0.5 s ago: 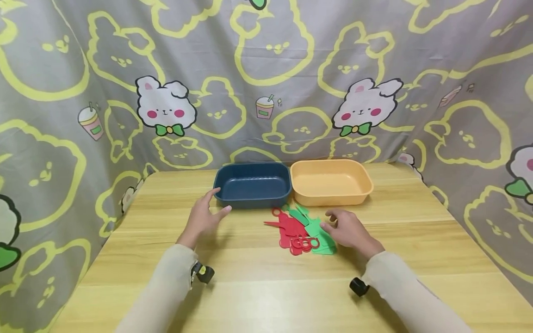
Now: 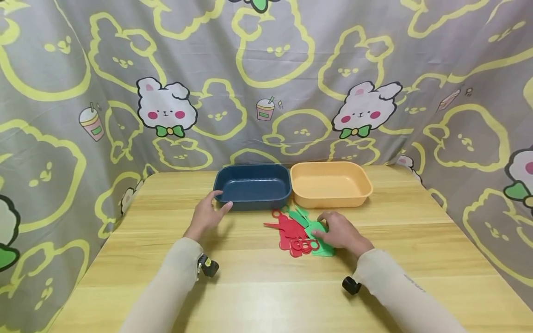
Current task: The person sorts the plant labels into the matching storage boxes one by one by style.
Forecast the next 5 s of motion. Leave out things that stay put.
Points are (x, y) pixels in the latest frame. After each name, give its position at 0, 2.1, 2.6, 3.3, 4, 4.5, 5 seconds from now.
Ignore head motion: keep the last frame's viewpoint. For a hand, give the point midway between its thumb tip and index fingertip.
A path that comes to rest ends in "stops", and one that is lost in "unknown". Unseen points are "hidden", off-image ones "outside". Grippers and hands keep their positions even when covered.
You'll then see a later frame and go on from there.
green square zip-tie plant label: (316, 228) (319, 203) (324, 193) (328, 187) (333, 186) (335, 185) (329, 192)
right hand: (317, 228) (325, 203) (331, 191) (335, 186) (340, 185) (344, 185) (345, 186)

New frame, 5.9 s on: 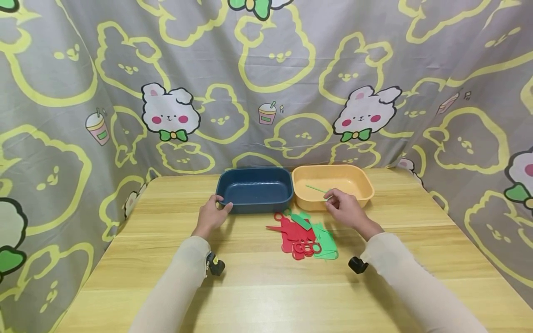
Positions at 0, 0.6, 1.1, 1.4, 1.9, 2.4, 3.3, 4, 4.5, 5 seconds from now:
green ring-top plant label: (301, 221) (301, 221) (301, 221) (300, 221) (300, 221) (302, 220) (304, 215) (305, 211) (306, 204) (313, 199)
right hand: (326, 203) (312, 217) (305, 225) (305, 227) (303, 229) (307, 226) (311, 220) (312, 215) (315, 209) (321, 205)

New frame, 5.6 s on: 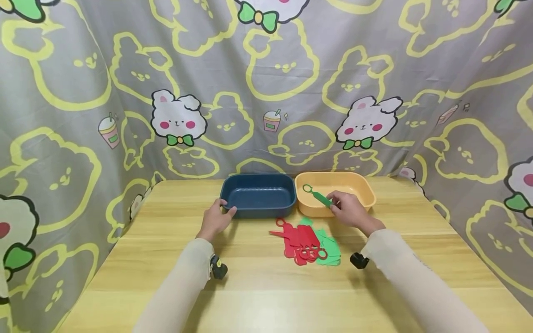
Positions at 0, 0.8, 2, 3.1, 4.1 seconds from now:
green ring-top plant label: (322, 199) (331, 195) (338, 194) hidden hidden
right hand: (331, 204) (340, 200) (348, 199) (349, 200) (334, 223)

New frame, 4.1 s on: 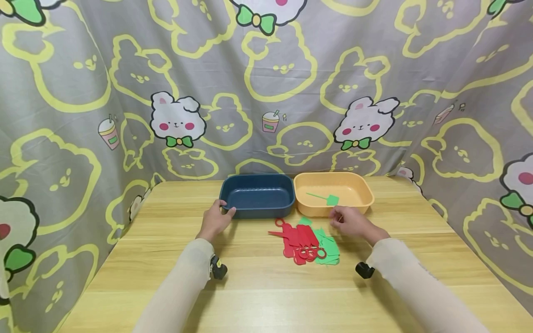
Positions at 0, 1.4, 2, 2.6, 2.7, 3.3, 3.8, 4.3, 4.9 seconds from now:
green square zip-tie plant label: (305, 221) (304, 218) (304, 216) (304, 211) (304, 210) (307, 204) (309, 200) (311, 195) (317, 190)
right hand: (333, 222) (329, 232) (330, 225) (330, 223) (330, 222) (332, 217) (334, 213) (336, 210) (342, 206)

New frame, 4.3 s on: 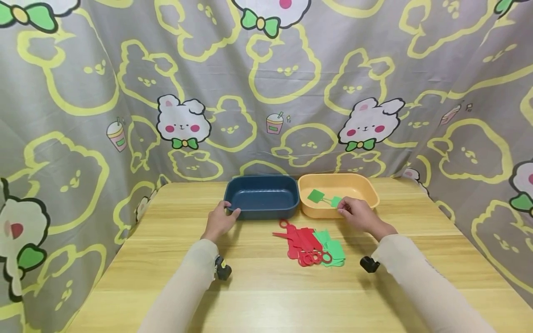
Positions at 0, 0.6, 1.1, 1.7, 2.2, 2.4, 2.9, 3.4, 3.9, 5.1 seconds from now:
green square zip-tie plant label: (316, 196) (321, 191) (323, 188) (323, 187) (321, 187) (319, 204) stops
green square zip-tie plant label: hidden hidden hidden hidden hidden hidden hidden (334, 246) (334, 245) (337, 228)
right hand: (341, 211) (346, 207) (348, 204) (348, 202) (351, 200) (351, 199) (346, 207) (340, 222) (334, 244) (337, 222)

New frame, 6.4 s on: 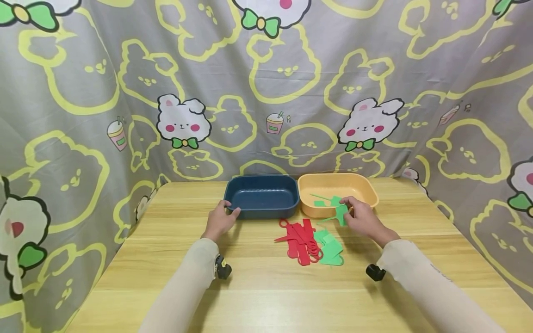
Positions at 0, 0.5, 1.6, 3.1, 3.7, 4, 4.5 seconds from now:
green square zip-tie plant label: (341, 214) (340, 212) (338, 206) (343, 197) (346, 195) stops
right hand: (345, 209) (344, 208) (343, 202) (348, 192) (352, 190) stops

